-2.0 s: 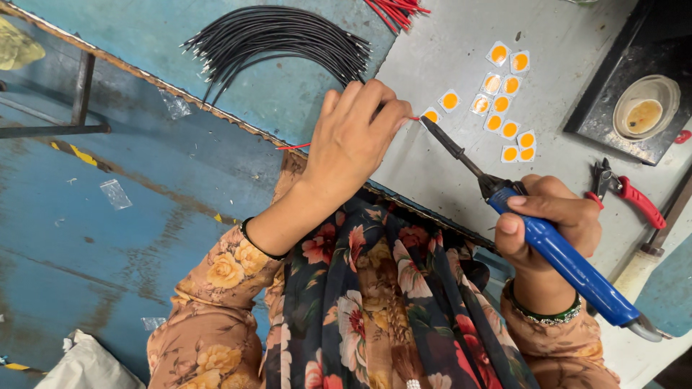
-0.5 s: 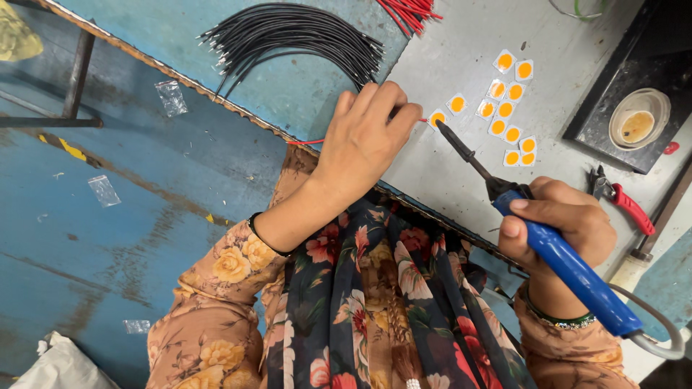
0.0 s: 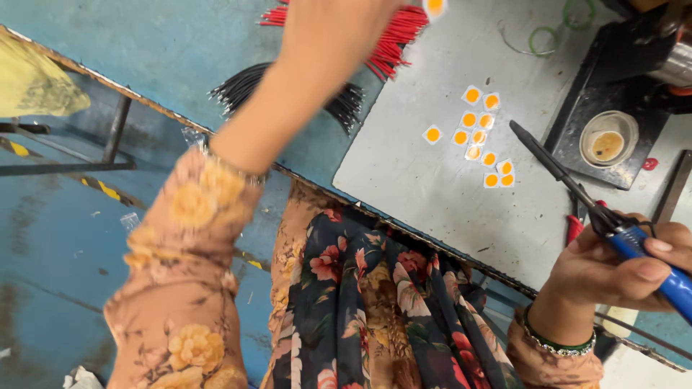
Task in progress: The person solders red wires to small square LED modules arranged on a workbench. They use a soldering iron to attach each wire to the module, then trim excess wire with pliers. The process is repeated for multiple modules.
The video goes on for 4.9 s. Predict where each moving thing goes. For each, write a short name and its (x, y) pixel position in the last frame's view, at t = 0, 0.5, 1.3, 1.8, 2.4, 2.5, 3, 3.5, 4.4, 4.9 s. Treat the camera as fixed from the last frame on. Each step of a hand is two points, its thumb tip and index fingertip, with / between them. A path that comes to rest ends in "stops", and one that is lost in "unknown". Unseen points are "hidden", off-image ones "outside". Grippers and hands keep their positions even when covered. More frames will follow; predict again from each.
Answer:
blue soldering iron: (619, 232) (614, 242) (597, 235) (559, 205) (605, 218) (603, 218) (593, 217) (545, 227) (519, 228) (514, 228)
red wire: hidden hidden (351, 59) (355, 133) (381, 126) (372, 127) (366, 138) (349, 151) (348, 164) (347, 165)
square LED module with yellow centre: (432, 135) (432, 135) (432, 135) (432, 135) (431, 153) stops
right hand: (660, 268)/(669, 249) (657, 269)/(672, 247) (632, 262)/(630, 235) (561, 217)/(591, 197) (630, 238)/(638, 217) (630, 238)/(637, 218) (620, 232)/(629, 216) (544, 245)/(570, 219) (498, 229)/(514, 218) (494, 227)/(510, 219)

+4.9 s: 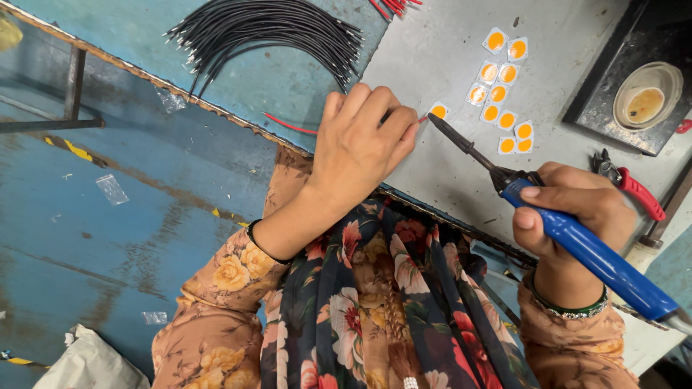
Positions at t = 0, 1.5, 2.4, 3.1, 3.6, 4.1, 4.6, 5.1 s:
blue soldering iron: (537, 205) (528, 199) (601, 212) (664, 208) (674, 225) (669, 227) (681, 231) (687, 234)
red wire: (344, 132) (326, 134) (331, 132) outside outside outside stops
square LED module with yellow centre: (438, 112) (438, 112) (429, 111) outside outside hidden hidden hidden
red wire: hidden hidden hidden hidden hidden outside (465, 94) (425, 109)
square LED module with yellow centre: (506, 146) (506, 146) (506, 146) (506, 146) (506, 146) (506, 146) (506, 146) (441, 137)
square LED module with yellow centre: (524, 146) (524, 146) (524, 146) (524, 146) (524, 146) (524, 146) (524, 146) (463, 143)
square LED module with yellow centre: (523, 131) (523, 131) (523, 131) (523, 131) (523, 131) (523, 131) (523, 131) (497, 127)
left hand: (414, 124)/(408, 123) (410, 127)/(404, 117) (407, 125)/(402, 117) outside outside outside (516, 125)/(525, 98) (457, 146)/(473, 129)
right hand: (515, 205)/(532, 193) (496, 191)/(523, 180) (627, 242)/(637, 205) outside/(676, 214) outside outside outside/(689, 239) outside/(656, 250)

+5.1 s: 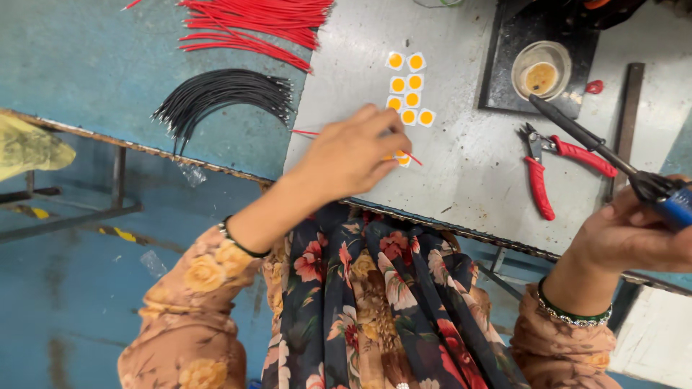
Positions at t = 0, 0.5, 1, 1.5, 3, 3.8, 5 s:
blue soldering iron: (665, 198) (641, 206) (635, 203) (635, 200) (631, 200) (619, 199) (481, 228)
red wire: (359, 140) (352, 145) (350, 138) (341, 131) (359, 168) (314, 163) (306, 170)
square LED module with yellow centre: (403, 160) (385, 141) stops
square LED module with yellow centre: (429, 138) (400, 143) (398, 138) (391, 130) (389, 124) stops
left hand: (397, 164)/(403, 148) (395, 155)/(397, 134) (382, 141)/(395, 130) (385, 139)/(383, 121) (388, 177)/(402, 169) (360, 164)/(361, 149) (362, 175)/(358, 166)
right hand: outside/(643, 221) (682, 225)/(625, 221) (675, 219)/(617, 218) (677, 226)/(615, 222) (677, 223)/(619, 217) (665, 222)/(611, 214) (473, 232)/(490, 209)

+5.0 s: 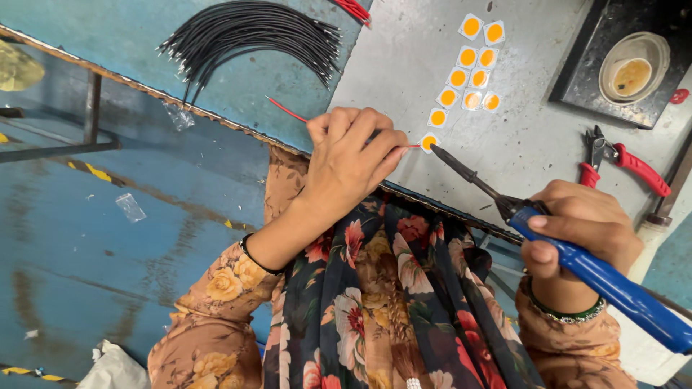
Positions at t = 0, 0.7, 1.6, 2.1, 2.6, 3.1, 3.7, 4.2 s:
blue soldering iron: (544, 233) (528, 226) (521, 225) (513, 221) (517, 223) (529, 227) (522, 224) (506, 226)
right hand: (537, 238)/(555, 213) (512, 231)/(530, 210) (507, 226)/(526, 207) (501, 222)/(520, 208) (497, 222)/(518, 208) (518, 224)/(536, 209) (501, 223)/(520, 207) (480, 217)/(502, 206)

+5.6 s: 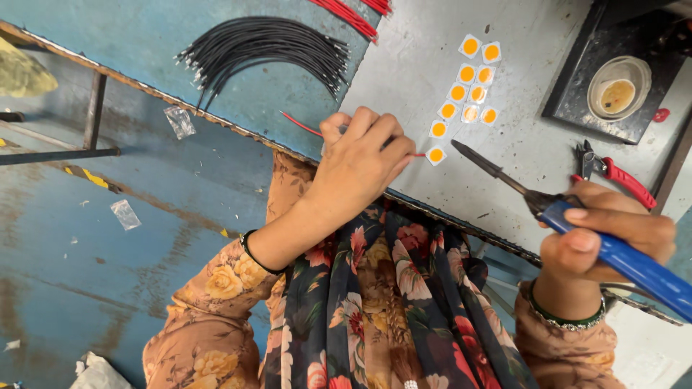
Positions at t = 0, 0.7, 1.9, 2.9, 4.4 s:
blue soldering iron: (568, 220) (616, 220) (591, 224) (545, 209) (538, 214)
red wire: (349, 145) (364, 151) stops
square LED module with yellow centre: (436, 156) (449, 162) stops
red wire: hidden hidden (373, 139) (359, 119) (356, 120)
left hand: (411, 161)/(408, 152) (354, 7)/(347, 5) (421, 153)/(419, 144) (412, 132)/(415, 123) (409, 131)/(411, 122)
right hand: (588, 227)/(598, 203) (656, 235)/(648, 217) (619, 242)/(613, 211) (527, 205)/(534, 193) (510, 207)/(527, 195)

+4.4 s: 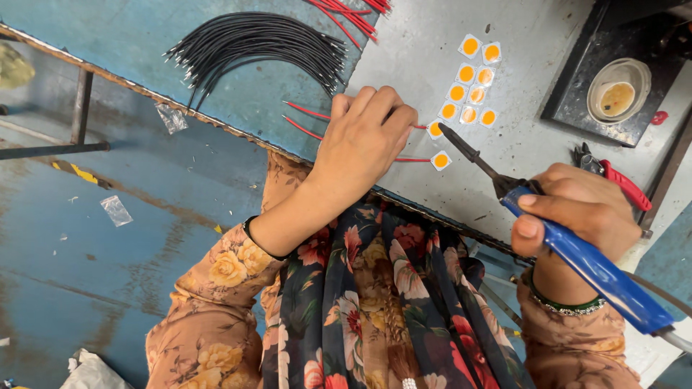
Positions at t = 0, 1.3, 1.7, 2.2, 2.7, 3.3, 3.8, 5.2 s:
blue soldering iron: (538, 216) (563, 213) (585, 209) (589, 212) (598, 208) (609, 212) (579, 195) (550, 189)
square LED module with yellow centre: (436, 129) (436, 129) (436, 130) (441, 135) (454, 151) stops
red wire: (354, 122) (350, 121) (360, 120) (370, 117) (382, 133) stops
red wire: hidden hidden hidden hidden hidden outside (360, 100) (361, 121)
left hand: (408, 133)/(409, 123) (403, 128)/(407, 121) (406, 128)/(409, 124) (410, 132)/(413, 129) (388, 87)/(393, 72) (352, 21)/(349, 14) (424, 120)/(425, 111) (424, 126)/(426, 117)
right hand: (510, 210)/(527, 197) (569, 221)/(584, 200) (606, 221)/(616, 199) (614, 224)/(618, 201) (629, 225)/(626, 203) (642, 229)/(637, 208) (585, 197)/(585, 185) (517, 178)/(543, 169)

